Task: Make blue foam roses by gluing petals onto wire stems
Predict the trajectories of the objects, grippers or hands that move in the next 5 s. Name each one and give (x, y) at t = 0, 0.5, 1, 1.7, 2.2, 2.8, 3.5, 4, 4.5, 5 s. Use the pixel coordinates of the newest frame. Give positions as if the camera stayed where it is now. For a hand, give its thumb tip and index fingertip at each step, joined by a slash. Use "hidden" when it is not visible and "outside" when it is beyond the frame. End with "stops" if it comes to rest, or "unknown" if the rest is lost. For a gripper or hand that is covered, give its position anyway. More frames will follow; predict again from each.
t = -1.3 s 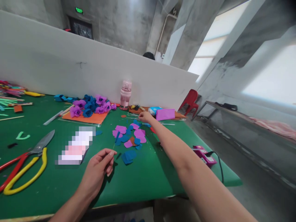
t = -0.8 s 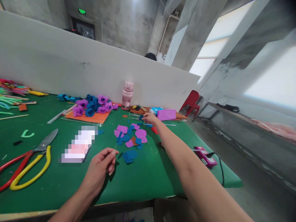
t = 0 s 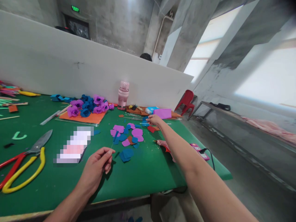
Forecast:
blue foam petal: (145, 120) (145, 120) (145, 120) (135, 136) (130, 143) (130, 143) (130, 143) hidden hidden hidden
right hand: (145, 117)/(145, 118) (144, 119)/(145, 120) (148, 118)/(147, 117) (139, 128)/(138, 126) (142, 124)/(143, 121) (148, 121)/(148, 121) (146, 126)/(144, 127) (131, 137)/(131, 133) (134, 136)/(134, 135) (135, 134)/(133, 134)

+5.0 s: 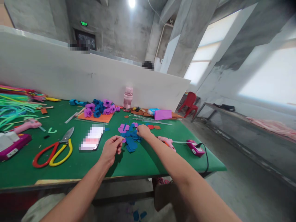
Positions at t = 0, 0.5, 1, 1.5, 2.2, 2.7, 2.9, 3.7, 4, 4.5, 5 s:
pink hot glue gun: (167, 142) (167, 142) (167, 142) (167, 142) (167, 142) (167, 142) (167, 142) (168, 141) (165, 138) (158, 142) (158, 148)
wire stem with blue foam bud: (123, 133) (123, 133) (124, 133) (130, 131) (142, 141) (143, 141) (139, 139) (136, 142) (135, 144) (133, 147) (130, 150)
blue foam petal: hidden hidden (137, 132) (142, 140) (159, 146) (150, 152) (146, 149) (133, 163) stops
left hand: (124, 138)/(124, 140) (125, 138)/(124, 141) (125, 138)/(124, 141) (134, 137)/(133, 139) (144, 147)/(147, 146) (151, 151)/(146, 152) (150, 150)/(143, 150) unknown
right hand: (139, 131)/(137, 131) (139, 132)/(138, 131) (139, 132)/(138, 132) (145, 140)/(145, 141) (162, 145)/(162, 145) (154, 151)/(152, 151) (149, 150)/(147, 150) (169, 144)/(173, 149) (166, 143)/(167, 145) (163, 142)/(155, 145) (161, 149)/(154, 151)

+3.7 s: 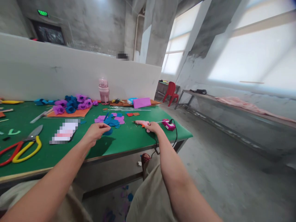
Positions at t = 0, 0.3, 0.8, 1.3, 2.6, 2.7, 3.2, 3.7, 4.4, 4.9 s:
pink hot glue gun: (144, 124) (139, 120) (130, 123) (129, 127) (119, 136) stops
wire stem with blue foam bud: (108, 126) (107, 128) (108, 132) (106, 136) (107, 143) stops
right hand: (145, 126)/(148, 129) (140, 125)/(142, 126) (133, 121)/(127, 125) (130, 126)/(125, 130) (118, 138)/(119, 144) (118, 138)/(119, 145) (116, 140)/(121, 147) (116, 140)/(121, 147) stops

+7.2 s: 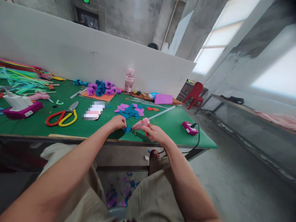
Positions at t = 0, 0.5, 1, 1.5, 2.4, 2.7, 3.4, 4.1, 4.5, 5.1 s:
pink hot glue gun: (142, 125) (143, 124) (143, 124) (144, 123) (161, 119) (171, 121) stops
wire stem with blue foam bud: (128, 129) (128, 130) (128, 130) (128, 129) (130, 128) (131, 129) (143, 120) (146, 123) stops
blue foam petal: (128, 129) (128, 129) (128, 129) (128, 129) (128, 129) (131, 134) (151, 118) stops
left hand: (125, 127)/(126, 127) (126, 127)/(126, 127) (125, 127)/(126, 127) (126, 127)/(126, 127) (131, 128)/(127, 128) (133, 130)/(129, 130) (137, 121)/(138, 123) (148, 128)/(145, 129) stops
right hand: (142, 126)/(146, 133) (142, 126)/(147, 133) (143, 125)/(147, 133) (144, 125)/(147, 132) (160, 119)/(163, 126) (153, 121)/(149, 124) (153, 116)/(153, 117) stops

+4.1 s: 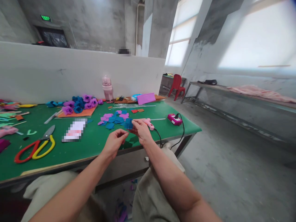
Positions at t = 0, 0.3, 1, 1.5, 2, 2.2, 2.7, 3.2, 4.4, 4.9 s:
wire stem with blue foam bud: (129, 129) (129, 130) (129, 130) (129, 130) (127, 129) (127, 129) (126, 129) (125, 129) (122, 133) (125, 134)
blue foam petal: (129, 124) (129, 124) (130, 124) (130, 124) (128, 124) (128, 124) (127, 123) (126, 124) (121, 128) (123, 126)
left hand: (131, 134)/(129, 135) (132, 134)/(129, 135) (132, 134)/(129, 135) (131, 134)/(128, 136) (130, 133)/(128, 135) (130, 133)/(127, 135) (128, 133)/(127, 134) (129, 133)/(127, 134) (117, 124)/(116, 126) (123, 130)/(122, 130)
right hand: (132, 121)/(132, 121) (132, 121)/(133, 121) (132, 120)/(134, 122) (132, 120)/(133, 122) (131, 122)/(132, 123) (130, 124)/(131, 123) (126, 129)/(127, 122) (125, 130)/(125, 124) (120, 135)/(122, 131) (123, 131)/(124, 127)

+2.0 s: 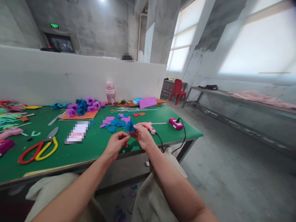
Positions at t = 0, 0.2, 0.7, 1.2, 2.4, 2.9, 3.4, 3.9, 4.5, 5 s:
wire stem with blue foam bud: (129, 133) (129, 133) (128, 132) (127, 133) (124, 137) (127, 137) (128, 137) (128, 137) stops
blue foam petal: (130, 127) (130, 127) (129, 127) (128, 127) (123, 131) (125, 129) stops
left hand: (132, 137)/(130, 138) (132, 137)/(129, 138) (131, 136)/(129, 138) (131, 136)/(129, 137) (119, 127)/(118, 129) (125, 133)/(124, 134) stops
right hand: (133, 125)/(135, 127) (132, 128)/(133, 127) (128, 133)/(129, 126) (127, 133)/(128, 128) (123, 139)/(125, 134) (125, 135)/(126, 130) stops

